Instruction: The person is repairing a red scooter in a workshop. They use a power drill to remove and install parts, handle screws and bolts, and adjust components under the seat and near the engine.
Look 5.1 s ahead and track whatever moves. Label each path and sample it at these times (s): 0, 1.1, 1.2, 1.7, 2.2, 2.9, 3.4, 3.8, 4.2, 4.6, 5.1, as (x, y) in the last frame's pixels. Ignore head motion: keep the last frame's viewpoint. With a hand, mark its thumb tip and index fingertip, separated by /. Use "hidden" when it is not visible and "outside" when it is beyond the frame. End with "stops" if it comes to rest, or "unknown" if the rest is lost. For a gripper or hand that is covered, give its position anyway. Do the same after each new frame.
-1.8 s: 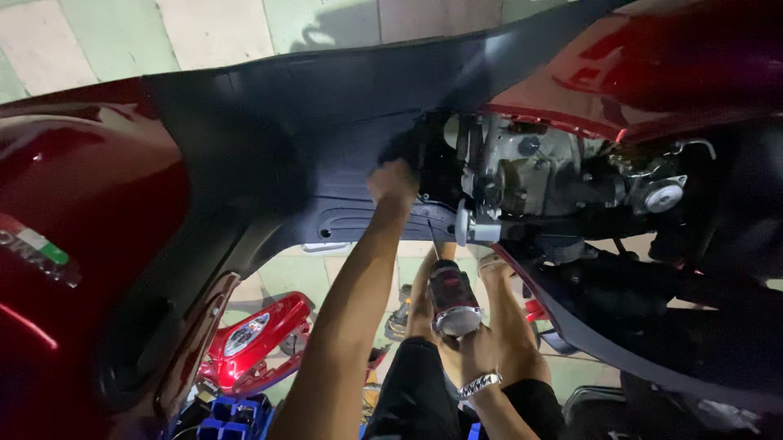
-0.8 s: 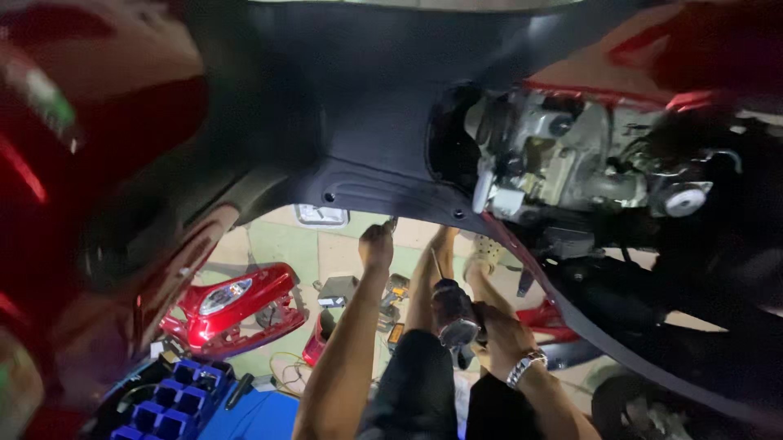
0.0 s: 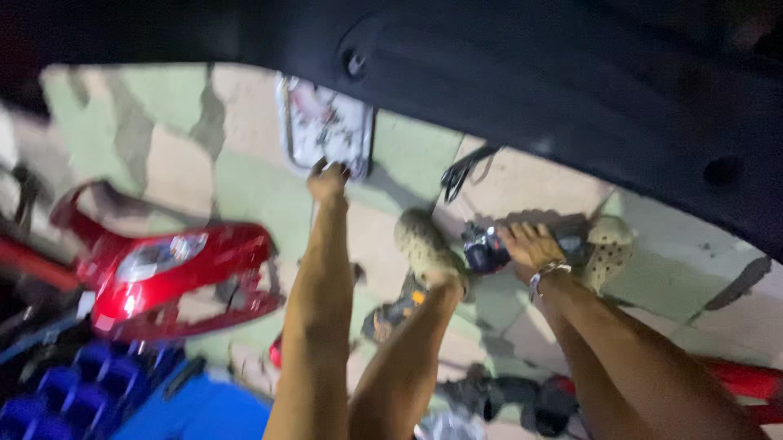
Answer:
black and red cordless drill: (492, 248) (519, 76) stops
left hand: (334, 161)/(330, 155) (575, 57)/(567, 45) (580, 57)/(573, 51) (572, 91)/(577, 90) (541, 114)/(541, 104) outside outside outside (554, 4)/(578, 21) (597, 98)/(609, 99) (556, 70)/(563, 72)
right hand: (513, 247)/(499, 226) outside outside outside outside outside outside outside outside outside outside

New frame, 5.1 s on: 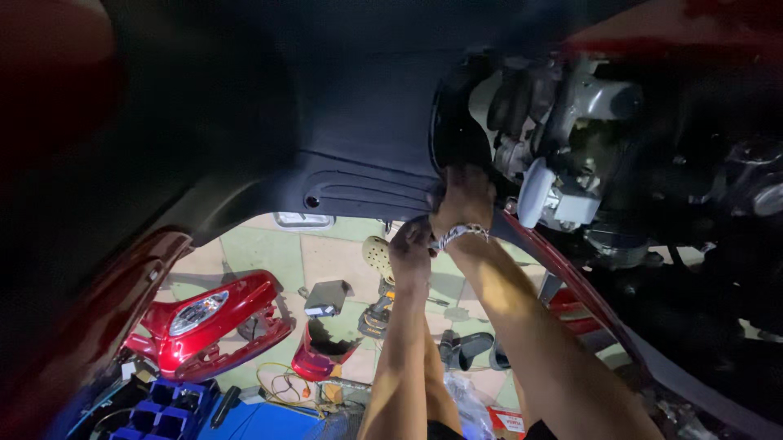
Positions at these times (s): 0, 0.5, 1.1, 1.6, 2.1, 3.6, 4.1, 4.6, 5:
left hand: (429, 221)/(434, 218) (420, 238)/(426, 232) (416, 230)/(417, 225) (440, 146)/(447, 130) (436, 148)/(441, 125) (436, 163)/(443, 138) (450, 134)/(471, 100) (408, 259)/(407, 253) (419, 277)/(417, 271)
right hand: (432, 189)/(453, 163) (433, 180)/(464, 172) (440, 187)/(469, 178) (441, 188)/(467, 183) (432, 198)/(451, 186) (432, 190)/(448, 182) (428, 165)/(438, 155) (434, 143)/(441, 129) (442, 127)/(444, 112)

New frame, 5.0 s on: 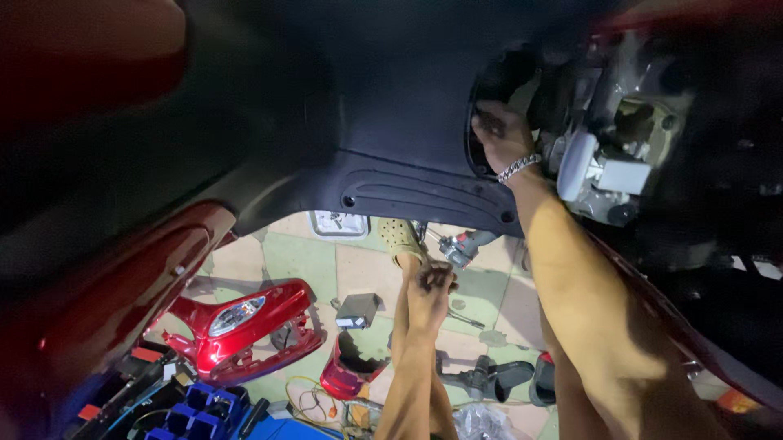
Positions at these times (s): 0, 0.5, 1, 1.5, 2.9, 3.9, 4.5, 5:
black and red cordless drill: (462, 247) (462, 247) (462, 247) (462, 247) (405, 315) (453, 217) (415, 183) (464, 210)
left hand: (450, 272)/(448, 266) (436, 286)/(435, 279) (432, 307)/(432, 304) (414, 299)/(416, 297) (423, 332)/(393, 303) (503, 182)/(469, 162) (444, 165)/(427, 143) (298, 110)/(338, 90)
right hand: (476, 118)/(477, 104) (490, 124)/(489, 108) (456, 317)/(454, 309) (467, 329)/(466, 318) (429, 371)/(443, 324) (436, 264)/(434, 241) (383, 218)/(386, 206) (440, 234)/(456, 215)

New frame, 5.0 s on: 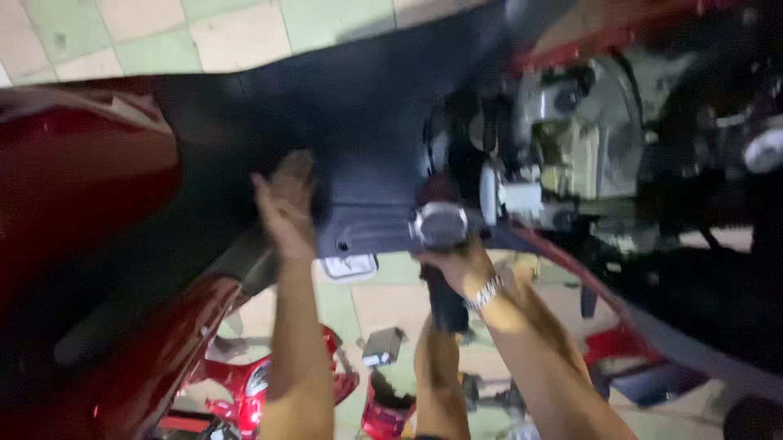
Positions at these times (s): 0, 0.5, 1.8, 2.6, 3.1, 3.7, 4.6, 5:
black and red cordless drill: (440, 226) (461, 202) (460, 218) (461, 378) (425, 312) (425, 301) stops
left hand: (259, 175)/(297, 147) (298, 140)/(317, 107) (352, 197)/(373, 177) (467, 360)/(457, 345) (432, 302)/(419, 310) (427, 300)/(419, 309) (540, 292)/(535, 280) (538, 288)/(527, 276)
right hand: (422, 254)/(435, 232) (455, 261)/(444, 261) (454, 279)/(455, 263) (503, 390)/(484, 339) (495, 359)/(494, 337) (490, 360)/(494, 328) outside/(613, 391) (589, 435)/(617, 381)

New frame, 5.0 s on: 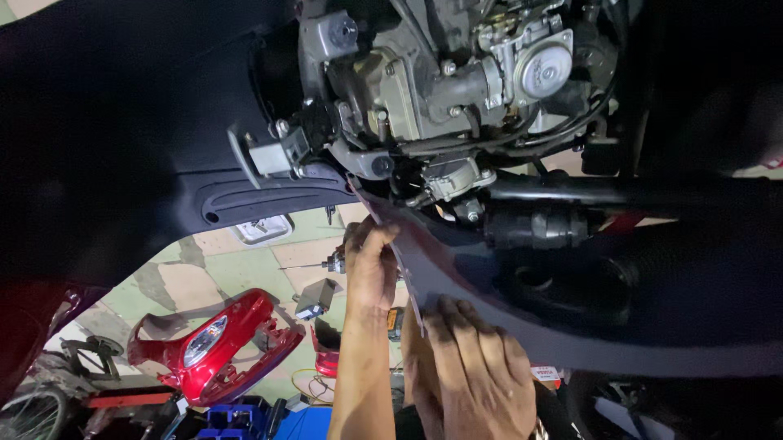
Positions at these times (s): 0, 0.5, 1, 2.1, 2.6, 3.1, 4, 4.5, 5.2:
left hand: (389, 231)/(380, 220) (344, 198)/(361, 185) (380, 206)/(386, 193) (531, 234)/(516, 194) (492, 207)/(499, 179) (488, 196)/(499, 176) (411, 300)/(428, 277) outside unknown
right hand: (413, 367)/(430, 308) (494, 315)/(515, 279) (519, 212)/(528, 184) (584, 190)/(585, 170) (539, 206)/(537, 195) (586, 196)/(611, 167) (444, 371)/(461, 325) outside unknown

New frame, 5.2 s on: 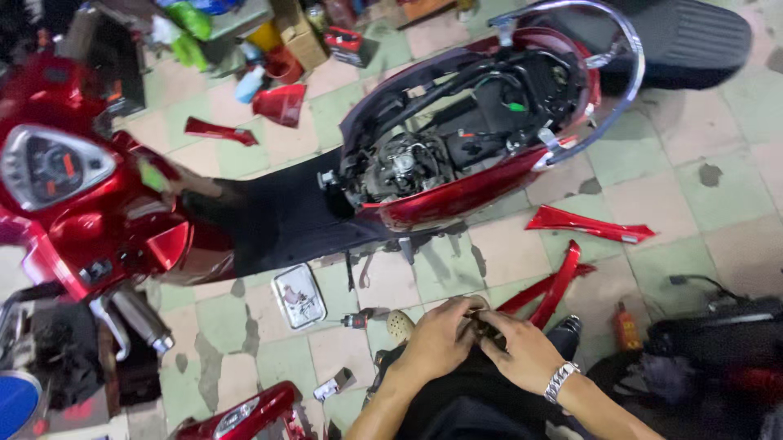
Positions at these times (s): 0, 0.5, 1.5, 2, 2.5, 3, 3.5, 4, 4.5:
left hand: (472, 329)/(476, 305) (431, 326)/(424, 306) (379, 331)/(382, 344) (386, 346)/(389, 348) (400, 340)/(400, 337) (401, 434)/(400, 429) outside outside outside
right hand: (480, 343)/(479, 319) (450, 348)/(447, 322) (392, 364)/(395, 352) (400, 353)/(402, 341) (388, 344)/(389, 335) (378, 425)/(370, 414) outside outside outside

